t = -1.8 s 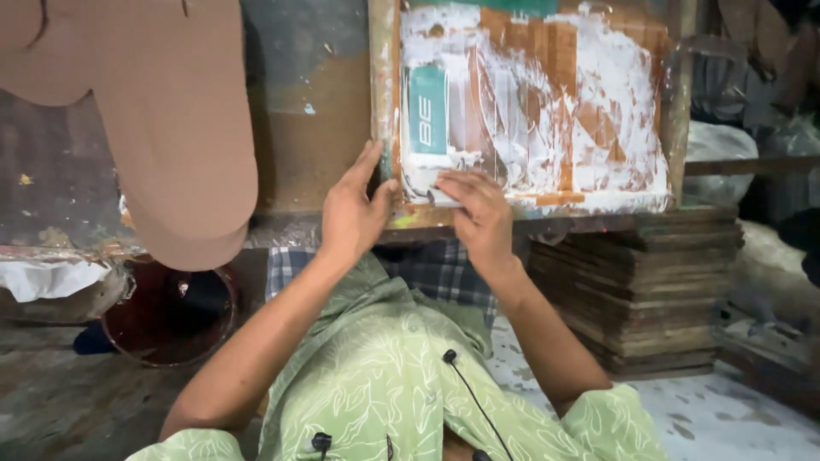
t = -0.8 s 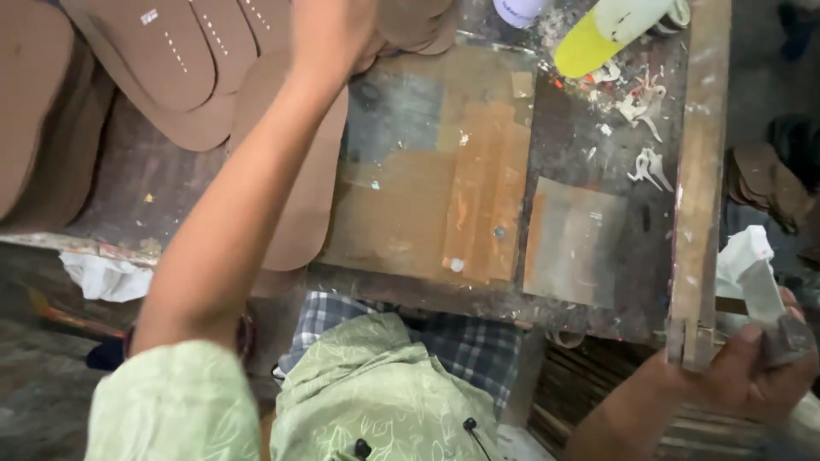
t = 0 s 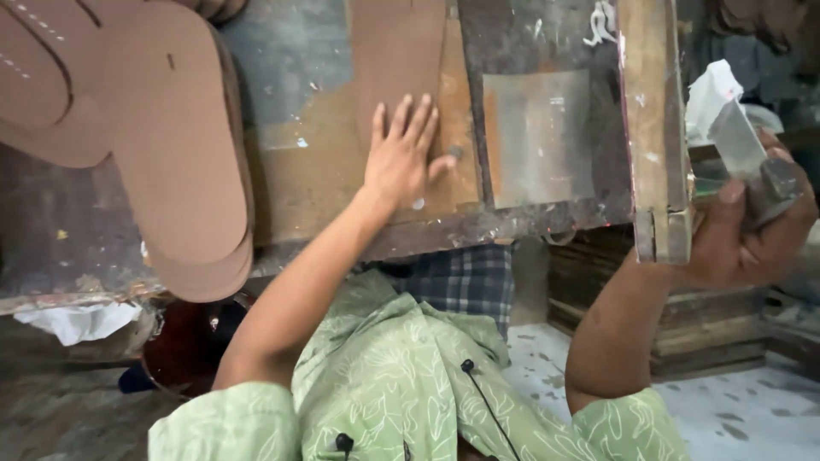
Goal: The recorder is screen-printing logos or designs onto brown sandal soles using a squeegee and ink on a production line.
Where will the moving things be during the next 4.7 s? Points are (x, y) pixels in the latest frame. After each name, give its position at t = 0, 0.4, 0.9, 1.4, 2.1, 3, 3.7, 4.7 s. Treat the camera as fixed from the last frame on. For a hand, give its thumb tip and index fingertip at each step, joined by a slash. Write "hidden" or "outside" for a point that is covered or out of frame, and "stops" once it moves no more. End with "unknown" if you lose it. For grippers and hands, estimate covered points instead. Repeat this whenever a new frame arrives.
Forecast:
wooden screen-printing frame: (653, 109) (668, 132) (509, 110) (493, 109) (533, 96) (621, 35) (638, 100) (499, 103)
small ink-covered squeegee: (739, 143) (757, 146) (464, 201) (410, 113) (530, 188) (701, 153) (729, 144) (458, 165)
brown sandal sole: (400, 77) (408, 90) hidden hidden (375, 98) hidden hidden hidden
brown sandal sole: (179, 134) (179, 134) (179, 134) (179, 134) (179, 134) (179, 134) (380, 115) hidden
left hand: (454, 167)/(434, 113) (470, 224)/(452, 164) (390, 171)/(370, 142) (371, 198)/(345, 164) (404, 163)/(400, 118) unknown
right hand: (750, 184)/(769, 158) (761, 193)/(788, 164) (478, 208)/(458, 193) (415, 126)/(404, 118) (527, 198)/(524, 180) (707, 200)/(720, 163) (736, 186)/(755, 149) (469, 188)/(462, 164)

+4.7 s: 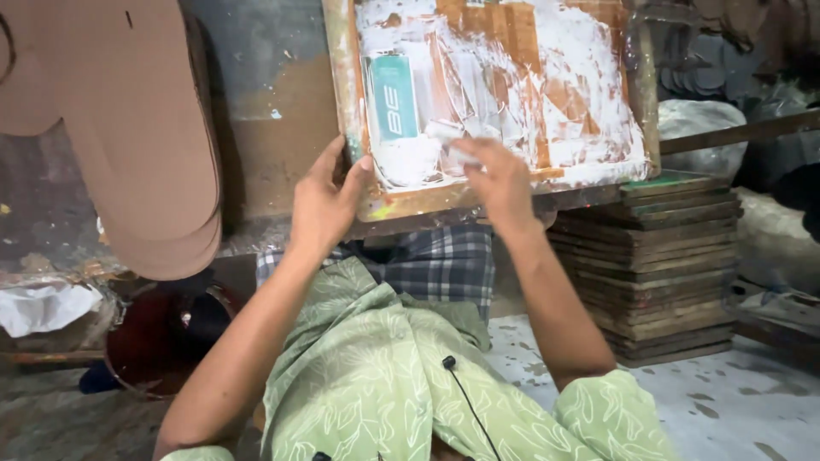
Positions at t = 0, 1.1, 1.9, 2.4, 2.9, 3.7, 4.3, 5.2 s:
wooden screen-printing frame: (493, 77) (509, 62) (661, 11) (645, 32) (683, 82) (706, 112) (516, 60) (507, 63)
small ink-covered squeegee: (451, 143) (468, 157) (717, 103) (698, 55) (758, 89) (788, 89) (470, 169) (452, 166)
brown sandal sole: (138, 96) (138, 96) (138, 96) (134, 137) (304, 81) (412, 67) hidden hidden
brown sandal sole: hidden hidden hidden hidden (236, 60) (269, 78) stops
left hand: (371, 160)/(347, 134) (395, 170)/(370, 126) (229, 4)/outside (231, 234)/(217, 188) (359, 170)/(367, 144) (478, 190)/(459, 122) (398, 160)/(366, 129) (401, 181)/(376, 134)
right hand: (463, 167)/(455, 142) (469, 183)/(454, 156) (723, 175)/(708, 204) (713, 135)/(700, 146) (759, 177)/(747, 187) (777, 172)/(766, 171) (486, 174)/(462, 149) (458, 175)/(441, 151)

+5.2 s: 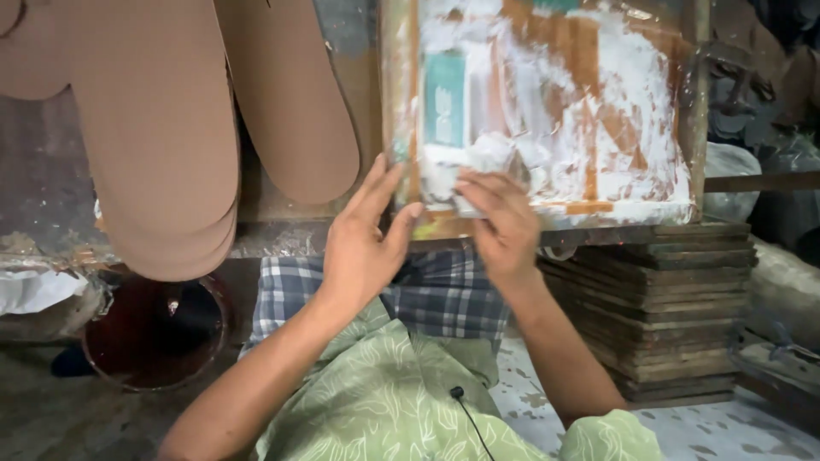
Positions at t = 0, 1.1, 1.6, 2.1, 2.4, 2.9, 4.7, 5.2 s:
wooden screen-printing frame: (545, 100) (715, 29) (738, 95) (768, 179) (655, 126) (544, 93) hidden hidden
small ink-covered squeegee: (474, 199) hidden hidden outside (729, 180) (473, 172) hidden hidden
brown sandal sole: (290, 79) (290, 79) (332, 75) (456, 83) (467, 86) hidden hidden hidden
brown sandal sole: (156, 90) (156, 90) (156, 90) (156, 90) (156, 90) (156, 90) (151, 113) (391, 81)
right hand: (479, 208)/(465, 182) (714, 204)/(722, 198) unknown

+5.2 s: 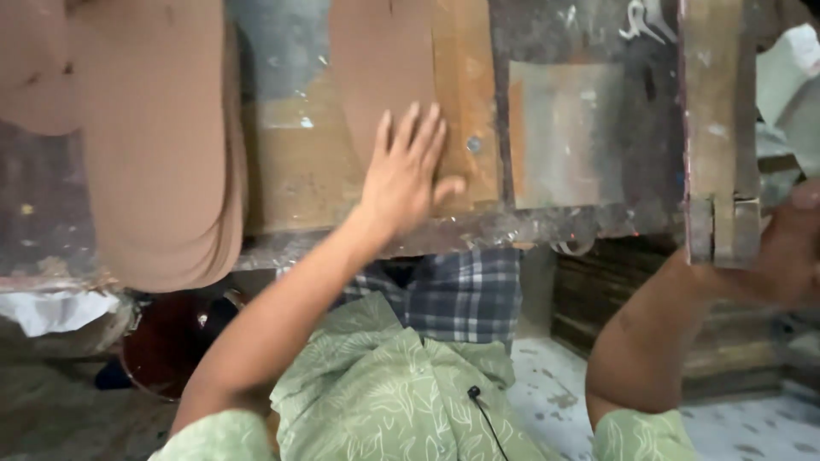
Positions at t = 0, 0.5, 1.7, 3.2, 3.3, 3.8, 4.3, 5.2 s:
wooden screen-printing frame: hidden (717, 145) (531, 90) (722, 98) (718, 110) (714, 146) (535, 79) (558, 67)
small ink-covered squeegee: hidden (811, 144) (448, 192) (795, 107) (797, 114) (807, 151) (466, 186) (526, 167)
brown sandal sole: (384, 83) (440, 81) hidden hidden hidden hidden hidden hidden
brown sandal sole: (156, 102) (156, 102) (156, 102) (329, 102) (388, 83) (449, 81) (432, 74) (388, 55)
left hand: (462, 187)/(439, 126) (494, 242)/(487, 166) (409, 189)/(385, 147) (398, 216)/(397, 175) (463, 199)/(444, 136) (488, 250)/(484, 182) (396, 171)/(368, 139) (430, 174)/(427, 120)

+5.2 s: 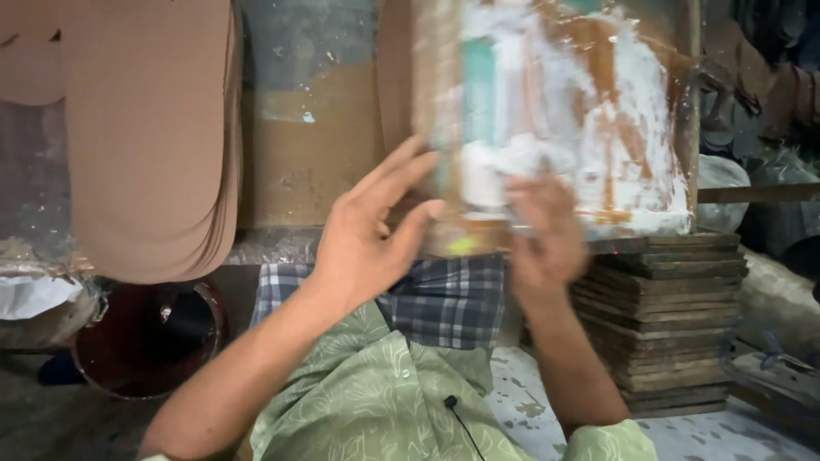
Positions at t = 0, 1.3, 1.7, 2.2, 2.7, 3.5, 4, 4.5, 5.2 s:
wooden screen-printing frame: (557, 102) hidden (705, 170) (581, 131) (538, 113) (645, 120) (729, 101) (703, 126) (700, 177)
small ink-covered squeegee: (525, 199) hidden (790, 186) (556, 214) (456, 107) (712, 174) (731, 160) (746, 149) (783, 183)
brown sandal sole: (147, 102) (300, 115) (436, 99) (444, 103) (440, 99) (436, 95) hidden hidden hidden
brown sandal sole: hidden (188, 141) (188, 141) (188, 141) (188, 141) (188, 141) (188, 141) (272, 135) (453, 106)
left hand: (436, 210)/(431, 154) (354, 241)/(362, 196) (500, 210)/(482, 143) (483, 217)/(462, 152) (407, 209)/(383, 170) (416, 75)/(392, 57) (271, 16)/(231, 5) (315, 249)/(315, 210) (496, 265)/(481, 192)

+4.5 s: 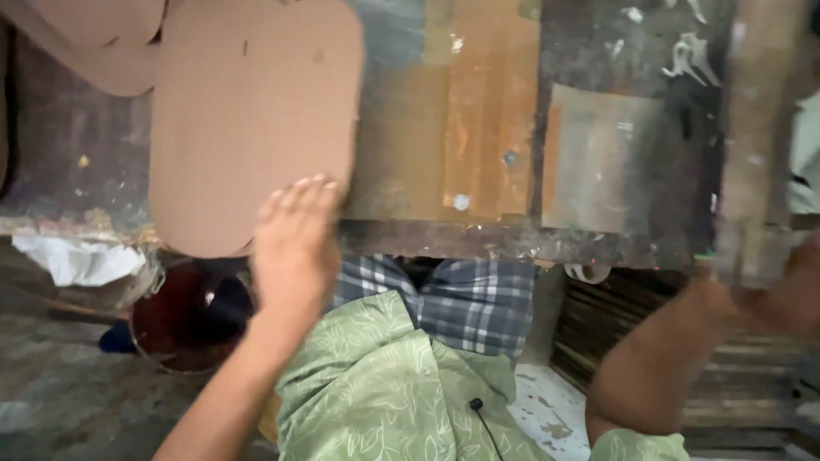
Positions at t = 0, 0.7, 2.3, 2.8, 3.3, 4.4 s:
wooden screen-printing frame: (758, 128) (748, 181) (703, 120) hidden hidden (581, 121)
small ink-covered squeegee: (806, 154) outside (800, 163) hidden hidden (563, 199)
brown sandal sole: (301, 109) (479, 91) (453, 80) hidden hidden hidden
brown sandal sole: (205, 122) (205, 122) (205, 122) (205, 122) (299, 122) hidden
left hand: (334, 224)/(337, 186) (512, 257)/(504, 182) (433, 57)/(412, 39) unknown
right hand: (780, 240)/(774, 228) outside (776, 228)/outside unknown

